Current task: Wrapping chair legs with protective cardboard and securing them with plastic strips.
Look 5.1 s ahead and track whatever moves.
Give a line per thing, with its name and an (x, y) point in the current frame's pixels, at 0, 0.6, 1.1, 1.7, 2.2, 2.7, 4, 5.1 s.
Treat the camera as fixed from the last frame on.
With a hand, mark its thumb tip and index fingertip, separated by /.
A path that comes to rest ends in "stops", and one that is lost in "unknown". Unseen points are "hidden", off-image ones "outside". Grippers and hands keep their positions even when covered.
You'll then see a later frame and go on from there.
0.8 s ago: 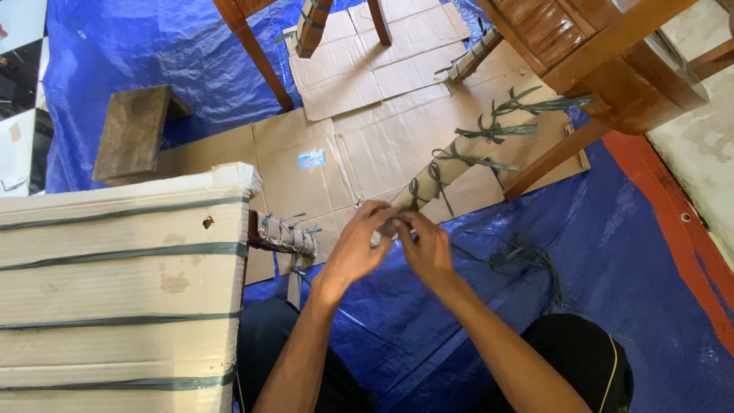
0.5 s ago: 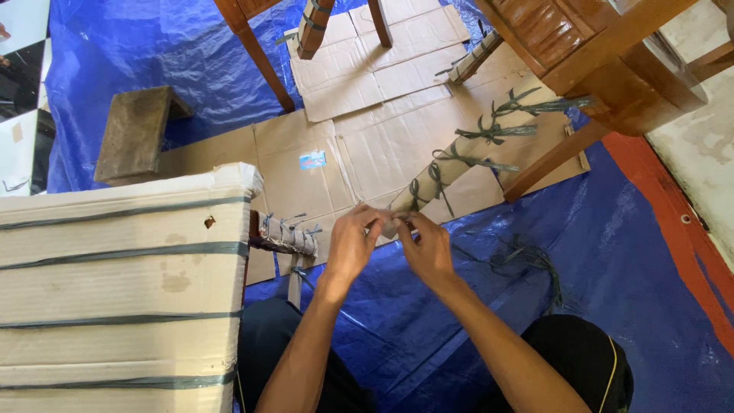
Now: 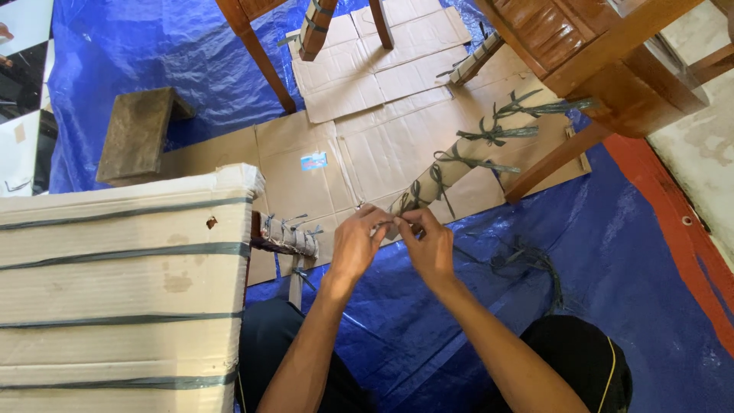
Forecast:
left hand: (386, 228)/(392, 218) (389, 227)/(391, 218) (389, 226)/(388, 219) (389, 226)/(390, 219) (389, 233)/(386, 221) (390, 230)/(383, 226) (382, 214)/(375, 213) (386, 213)/(384, 196)
right hand: (398, 220)/(407, 218) (397, 224)/(400, 217) (396, 228)/(395, 215) (395, 227)/(397, 217) (392, 227)/(396, 224) (392, 224)/(398, 224) (412, 229)/(415, 235) (417, 232)/(429, 223)

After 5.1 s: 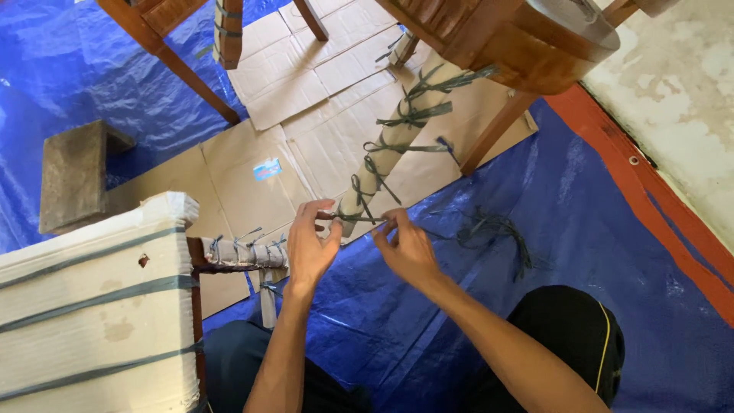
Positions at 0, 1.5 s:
right hand: (374, 233)/(386, 220) (493, 231)/(513, 223)

